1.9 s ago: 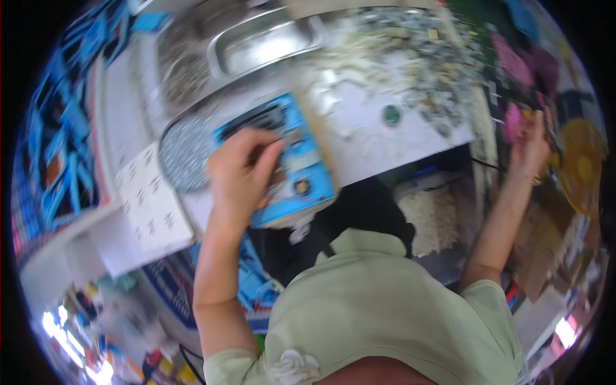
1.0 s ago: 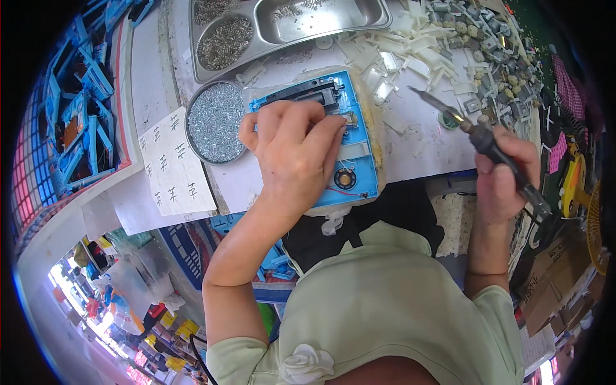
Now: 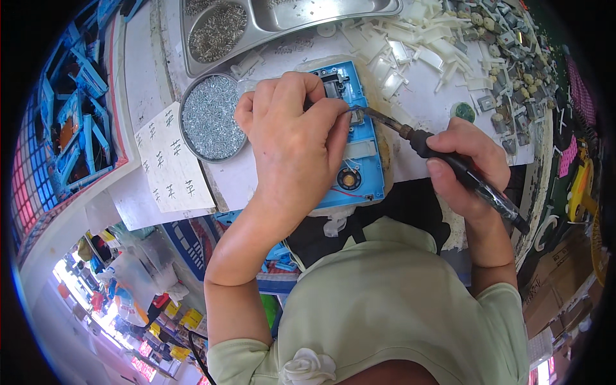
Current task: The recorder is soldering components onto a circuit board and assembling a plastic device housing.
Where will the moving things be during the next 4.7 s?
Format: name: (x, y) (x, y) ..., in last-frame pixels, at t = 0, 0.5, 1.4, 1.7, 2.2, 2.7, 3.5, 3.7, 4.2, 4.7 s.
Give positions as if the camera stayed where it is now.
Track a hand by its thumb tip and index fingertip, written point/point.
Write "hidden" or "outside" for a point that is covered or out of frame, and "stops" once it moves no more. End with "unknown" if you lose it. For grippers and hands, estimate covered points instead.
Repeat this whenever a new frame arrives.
black-handled soldering iron: (438, 156) (435, 158) (455, 152) (462, 153) (450, 170) (440, 171) (446, 173) (449, 173) (463, 162) (463, 158)
right hand: (424, 162)/(432, 140) (422, 164)/(430, 145) (443, 157)/(451, 133) (450, 157)/(459, 133) (436, 174)/(444, 153) (427, 178)/(435, 158) (431, 179)/(443, 160) (434, 179)/(445, 159) (455, 166)/(465, 146) (454, 163)/(466, 141)

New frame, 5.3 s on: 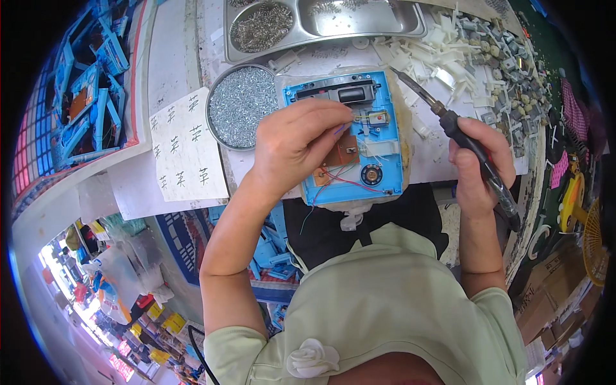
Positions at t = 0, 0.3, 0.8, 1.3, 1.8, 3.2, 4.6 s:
black-handled soldering iron: (460, 138) (459, 141) (448, 140) (437, 158) (420, 160) (413, 163) (444, 164)
thin red wire: (332, 134) (337, 138) (344, 114) (343, 111) (341, 108) (340, 108) (319, 107)
left hand: (340, 126)/(347, 116) (323, 135)/(330, 124) (333, 123)/(336, 116) (337, 120)/(333, 115) (335, 117)/(331, 112) (335, 116)/(331, 113) (326, 110)/(324, 105)
right hand: (452, 156)/(460, 121) (449, 155)/(456, 123) (438, 155)/(445, 124) (426, 165)/(432, 141) (407, 164)/(409, 142) (403, 167)/(401, 151) (430, 167)/(437, 149)

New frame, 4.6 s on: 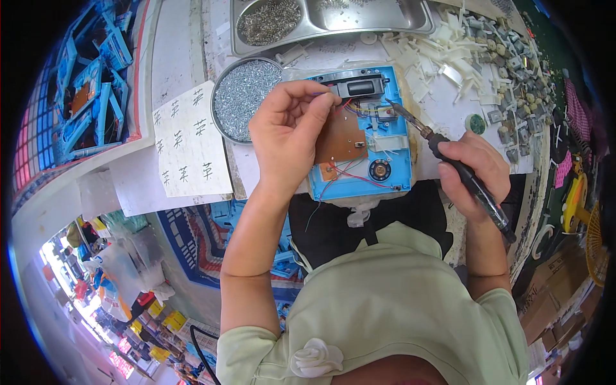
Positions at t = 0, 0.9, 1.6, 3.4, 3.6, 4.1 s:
black-handled soldering iron: (452, 160) (433, 158) (425, 154) (471, 146) (431, 128) (467, 138)
left hand: (334, 104)/(332, 98) (343, 115)/(336, 113) (346, 114)/(339, 115) (370, 139)/(379, 130) (373, 132)/(370, 126) (369, 152)/(372, 144)
right hand: (439, 162)/(446, 144) (415, 155)/(417, 137) (409, 152)/(408, 135) (451, 155)/(460, 131) (405, 130)/(411, 89) (447, 161)/(460, 129)

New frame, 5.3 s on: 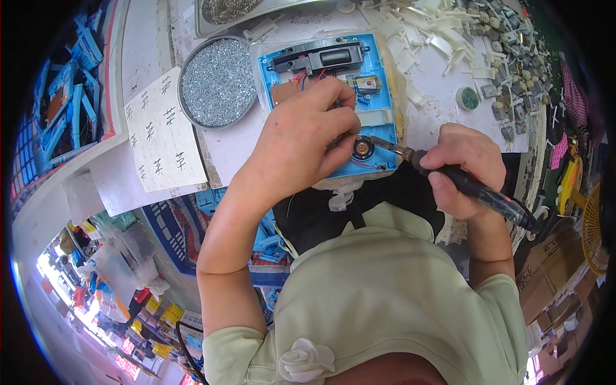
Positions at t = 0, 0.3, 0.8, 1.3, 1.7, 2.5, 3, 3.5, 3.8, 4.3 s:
black-handled soldering iron: (447, 174) (464, 169) (456, 169) (450, 170) (449, 169) (510, 172) (520, 172) (591, 217) (589, 166) (588, 147)
left hand: (344, 139)/(347, 130) (342, 138)/(347, 130) (345, 138)/(350, 131) (349, 137)/(350, 131) (349, 136)/(350, 131) (344, 139)/(350, 132) (349, 159)/(362, 142) (304, 144)/(291, 119) (292, 132)/(279, 111) (330, 131)/(331, 116)
right hand: (431, 175)/(429, 159) (455, 175)/(455, 156) (448, 176)/(448, 157) (434, 175)/(433, 159) (430, 173)/(431, 155) (510, 179)/(508, 157) (520, 176)/(518, 153) (596, 219)/(596, 214) (586, 147)/(585, 143) (389, 86)/(403, 81)

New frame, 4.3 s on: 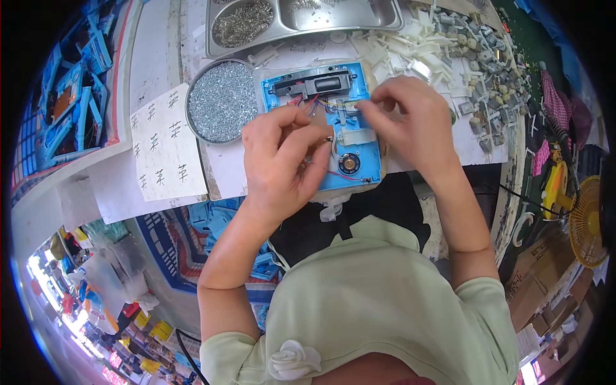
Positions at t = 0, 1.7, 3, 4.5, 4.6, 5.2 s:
blue plastic back cover: hidden hidden hidden (289, 100) (267, 94) (200, 113)
left hand: (319, 150)/(320, 136) (325, 115)/(331, 104) (337, 93)/(340, 66) (248, 123)/(247, 98) (220, 126)/(220, 101) (178, 143)/(174, 120)
right hand: (372, 109)/(385, 104) (402, 40)/(408, 48) unknown

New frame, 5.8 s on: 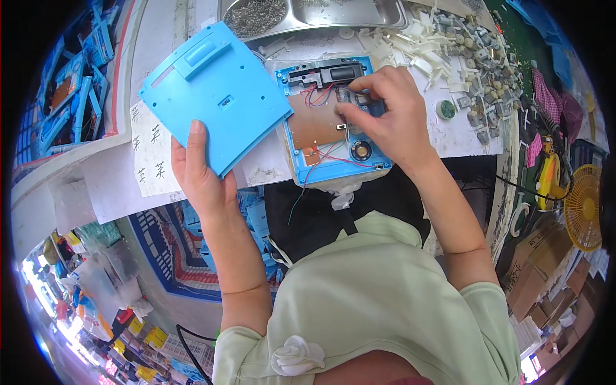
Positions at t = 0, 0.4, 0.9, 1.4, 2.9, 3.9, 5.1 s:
blue plastic back cover: (217, 97) (213, 101) (265, 80) (394, 90) (428, 130) (335, 114) (334, 117)
left hand: (193, 123)/(188, 103) (191, 128)/(187, 110) (231, 109)/(230, 80) (378, 126)/(370, 96) (399, 202)/(387, 125) (314, 153)/(289, 104) (308, 166)/(290, 126)
right hand: (353, 100)/(362, 92) (367, 92)/(369, 83) (397, 98)/(399, 60) (437, 137)/(453, 89) (452, 166)/(467, 132) (386, 137)/(379, 104) (386, 144)/(368, 117)

